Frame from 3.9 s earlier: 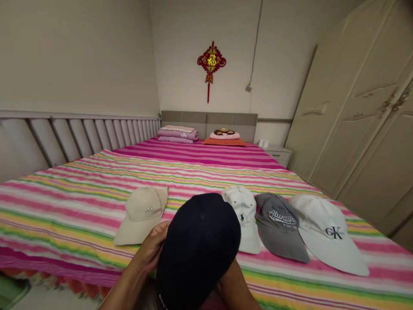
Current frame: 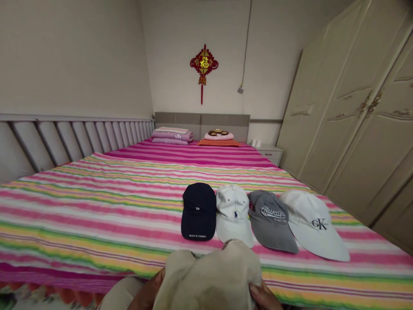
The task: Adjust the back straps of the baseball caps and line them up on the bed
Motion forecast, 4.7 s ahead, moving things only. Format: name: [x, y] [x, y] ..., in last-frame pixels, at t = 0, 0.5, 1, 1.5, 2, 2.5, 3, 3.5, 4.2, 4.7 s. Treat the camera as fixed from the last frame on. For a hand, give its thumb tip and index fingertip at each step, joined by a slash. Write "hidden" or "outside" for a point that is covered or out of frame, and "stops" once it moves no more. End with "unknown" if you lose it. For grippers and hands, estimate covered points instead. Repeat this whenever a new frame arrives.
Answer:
beige baseball cap: hidden [219, 283] [221, 285] [219, 297] [211, 304] outside [217, 307] stops

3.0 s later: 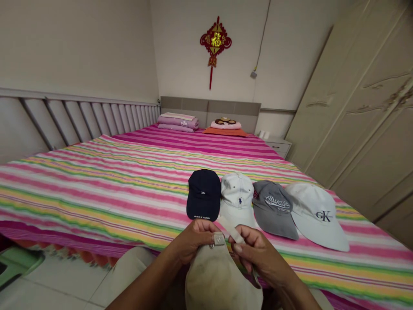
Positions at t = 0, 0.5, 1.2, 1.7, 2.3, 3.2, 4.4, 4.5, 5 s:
beige baseball cap: [221, 276] [223, 276] [221, 278] [221, 277] [222, 280] [222, 280] [223, 282] stops
left hand: [220, 238]/[220, 238] [226, 244]/[224, 234] [217, 232]/[217, 228] [217, 235]/[216, 230] [221, 240]/[220, 232] [220, 240]/[218, 234] [221, 244]/[220, 237] [218, 239]/[217, 234] [223, 248]/[222, 240]
right hand: [233, 245]/[230, 243] [226, 231]/[233, 240] [234, 236]/[241, 256] [230, 233]/[235, 252] [226, 237]/[232, 248] [226, 236]/[230, 244] [225, 239]/[231, 244] [226, 238]/[231, 244] [226, 241]/[232, 249]

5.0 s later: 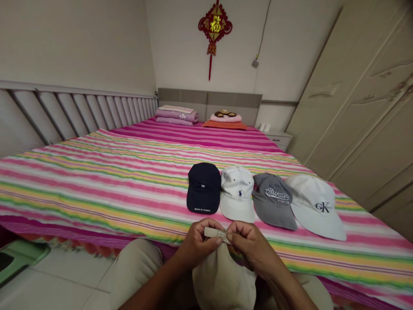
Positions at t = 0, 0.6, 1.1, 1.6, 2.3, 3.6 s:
left hand: [223, 239]/[222, 232] [218, 238]/[218, 230] [219, 242]/[219, 231] [218, 236]/[212, 233] [215, 242]/[211, 240] [214, 236]/[211, 237]
right hand: [226, 233]/[233, 240] [227, 233]/[234, 241] [225, 234]/[232, 242] [227, 233]/[233, 241] [222, 247]/[219, 245] [238, 228]/[241, 238]

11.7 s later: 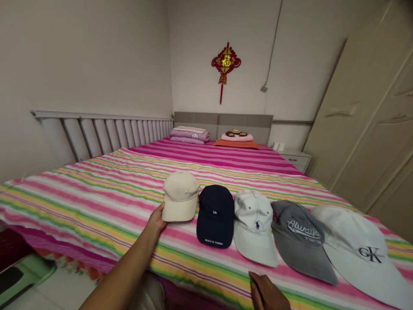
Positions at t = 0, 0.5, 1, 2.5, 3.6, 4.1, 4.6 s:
beige baseball cap: [180, 196] [179, 202] [179, 204] [180, 210] stops
right hand: [254, 285]/[249, 275] [253, 285]/[249, 274] [248, 281]/[246, 275] [252, 256]/[251, 261] [267, 257]/[268, 264] [301, 264]/[306, 272] [296, 264]/[303, 275]

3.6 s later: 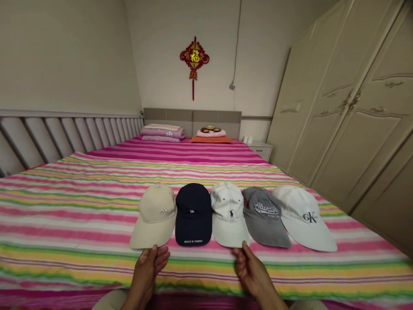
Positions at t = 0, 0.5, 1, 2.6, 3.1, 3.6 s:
left hand: [158, 247]/[160, 248] [158, 247]/[158, 250] [159, 246]/[159, 250] [154, 243]/[158, 253] [155, 244]/[156, 252] [173, 273]/[169, 272]
right hand: [240, 242]/[241, 247] [266, 240]/[270, 245] [262, 240]/[268, 248] unknown

